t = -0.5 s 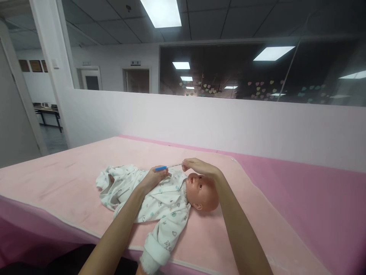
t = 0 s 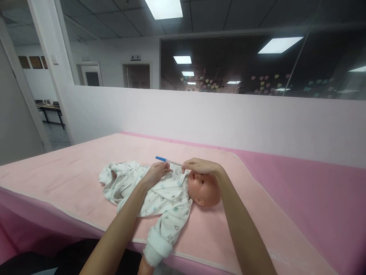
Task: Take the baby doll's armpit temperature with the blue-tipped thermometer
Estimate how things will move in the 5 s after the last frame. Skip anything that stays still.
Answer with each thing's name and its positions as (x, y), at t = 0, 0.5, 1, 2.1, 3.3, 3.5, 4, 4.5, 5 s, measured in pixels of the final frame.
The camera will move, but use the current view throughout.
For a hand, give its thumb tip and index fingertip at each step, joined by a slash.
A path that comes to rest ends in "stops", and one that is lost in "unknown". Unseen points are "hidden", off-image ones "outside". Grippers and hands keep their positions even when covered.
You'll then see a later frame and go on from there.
blue-tipped thermometer: (170, 161) (171, 158) (171, 156) (215, 230) (194, 215) (197, 212) hidden hidden hidden
left hand: (166, 162)/(168, 167) (173, 171)/(173, 168) (173, 171)/(174, 169) (180, 183)/(181, 184) (178, 176)/(179, 176) (178, 176)/(179, 176) (177, 176)/(178, 175) (176, 179)/(177, 180) (173, 190)/(179, 182)
right hand: (182, 166)/(185, 173) (185, 161)/(187, 169) (185, 159)/(185, 166) (232, 238)/(240, 265) (202, 229)/(195, 225) (203, 221)/(197, 219) (175, 199)/(167, 189) (180, 188)/(174, 184) (179, 186)/(177, 183)

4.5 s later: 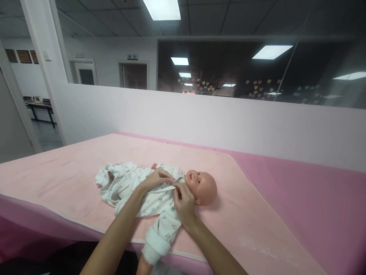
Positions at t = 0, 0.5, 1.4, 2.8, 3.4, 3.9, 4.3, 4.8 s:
left hand: (173, 180)/(175, 181) (171, 191)/(176, 183) (173, 182)/(176, 182) (172, 181)/(175, 179) (172, 186)/(176, 181) (172, 185)/(174, 182) stops

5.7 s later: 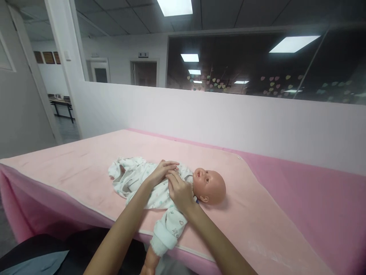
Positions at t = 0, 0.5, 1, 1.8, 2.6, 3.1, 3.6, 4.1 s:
left hand: (177, 166)/(179, 164) (171, 174)/(173, 175) (171, 188)/(172, 181) (169, 186)/(171, 177) (167, 184)/(172, 171) (168, 181)/(172, 170) stops

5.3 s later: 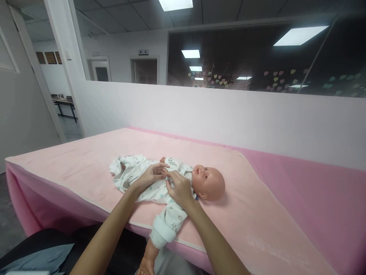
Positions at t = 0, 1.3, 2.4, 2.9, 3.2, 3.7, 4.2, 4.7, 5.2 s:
left hand: (167, 177)/(170, 167) (167, 176)/(170, 167) (159, 168)/(161, 163) (152, 184)/(156, 178) (154, 183)/(157, 181) (152, 181)/(156, 180) (149, 182)/(155, 178) (149, 181)/(155, 178) (150, 182)/(153, 183)
right hand: (169, 180)/(165, 174) (168, 180)/(164, 175) (168, 180)/(162, 177) (159, 182)/(160, 179) stops

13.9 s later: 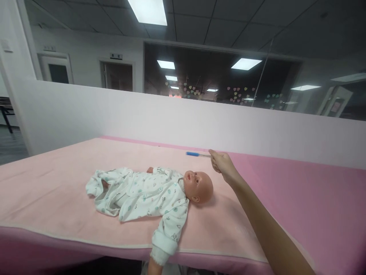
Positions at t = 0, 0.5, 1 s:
blue-tipped thermometer: (200, 154) (213, 210) (199, 212)
right hand: (208, 150)/(220, 161) (227, 197)/(239, 216) (209, 216)/(214, 229)

